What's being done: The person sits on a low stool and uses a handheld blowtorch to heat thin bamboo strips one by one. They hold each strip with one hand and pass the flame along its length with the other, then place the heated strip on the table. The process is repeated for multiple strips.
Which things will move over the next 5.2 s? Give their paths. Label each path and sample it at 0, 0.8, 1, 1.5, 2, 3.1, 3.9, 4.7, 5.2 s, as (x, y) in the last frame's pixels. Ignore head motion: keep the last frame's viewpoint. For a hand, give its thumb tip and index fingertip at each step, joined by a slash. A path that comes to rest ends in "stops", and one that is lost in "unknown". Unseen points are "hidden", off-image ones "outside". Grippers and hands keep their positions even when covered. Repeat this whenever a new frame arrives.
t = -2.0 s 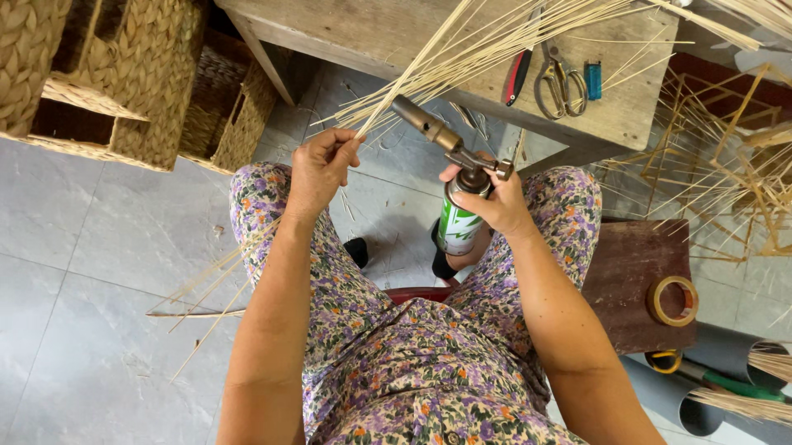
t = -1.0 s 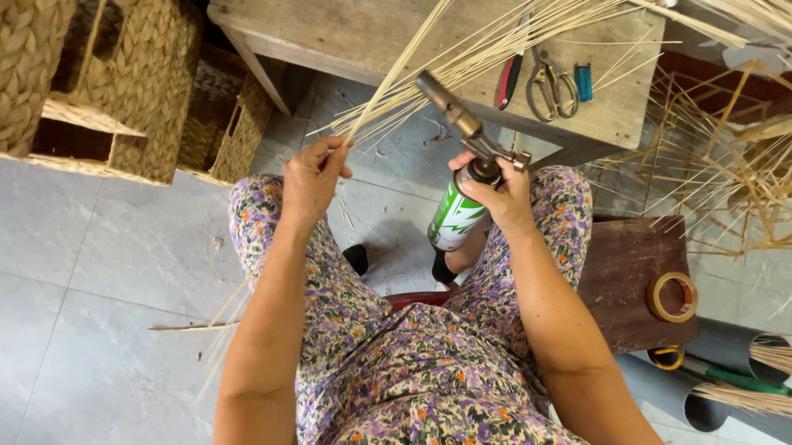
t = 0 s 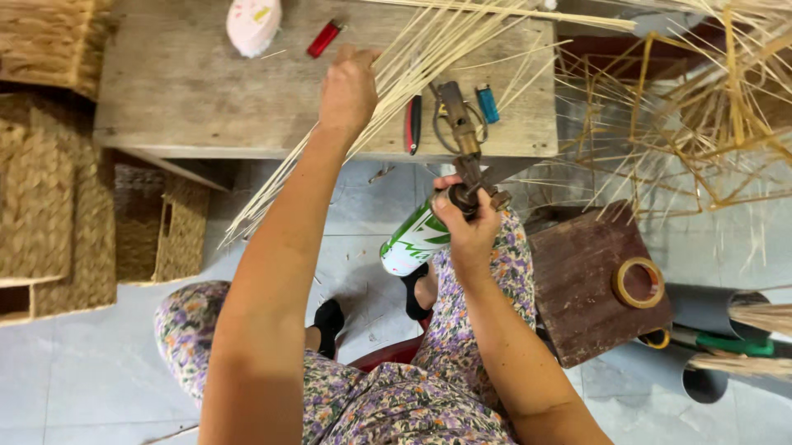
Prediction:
blowtorch with green and white gas canister: (445, 210) (422, 210) (387, 234) (380, 251) (369, 248) (456, 210) (443, 174) (454, 172) (463, 175)
large bundle of thin bamboo strips: (398, 89) (398, 89) (398, 89) (398, 89) (398, 89) (398, 89) (398, 89) (398, 89) (374, 112)
left hand: (368, 68)/(380, 56) (424, 262)/(399, 186) (408, 263)/(373, 193) (402, 269)/(375, 199) (389, 262)/(360, 198) (342, 208)/(334, 182) (331, 209)/(336, 194) (354, 184)/(323, 146) (329, 158)/(327, 138)
right hand: (441, 201)/(450, 181) (411, 210)/(416, 187) (401, 222)/(420, 172) (426, 222)/(436, 205) (410, 225)/(425, 208) (493, 225)/(497, 207) (454, 160)/(458, 153) (459, 154)/(465, 142) (469, 223)/(474, 204)

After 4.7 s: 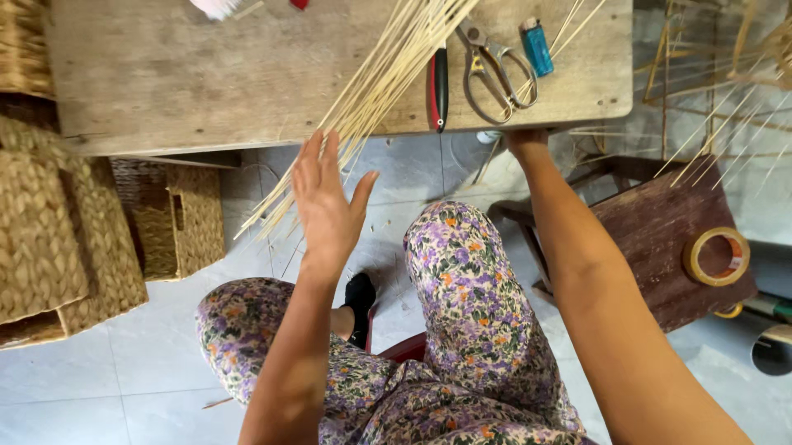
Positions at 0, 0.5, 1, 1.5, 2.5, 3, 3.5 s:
blowtorch with green and white gas canister: (491, 136) (505, 148) stops
large bundle of thin bamboo strips: (390, 68) (388, 68) (298, 70) outside (434, 24) (414, 37) outside
left hand: (372, 172)/(331, 132) (341, 133)/(336, 110) (306, 113)/(321, 114) outside (406, 143)/(405, 124) (395, 187)/(399, 185) (375, 24)/(366, 11)
right hand: (497, 105)/(503, 88) (508, 192)/(514, 168) (520, 187)/(513, 165) (377, 70)/(369, 12) (392, 78)/(378, 40) (370, 82)/(346, 103) unknown

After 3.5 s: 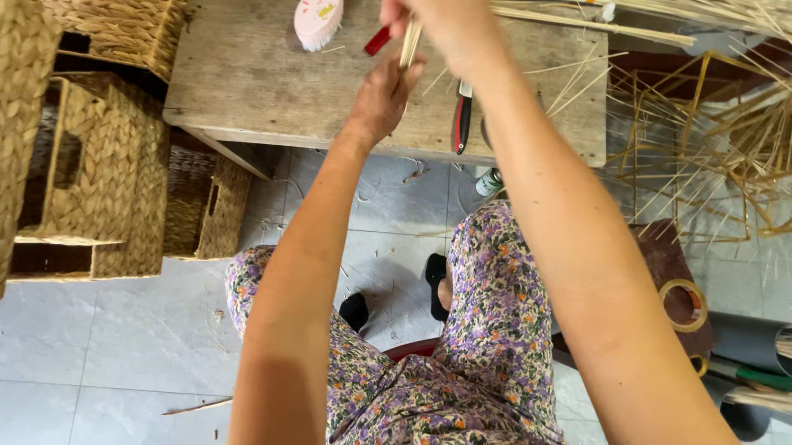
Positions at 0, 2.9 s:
large bundle of thin bamboo strips: (412, 37) (488, 159)

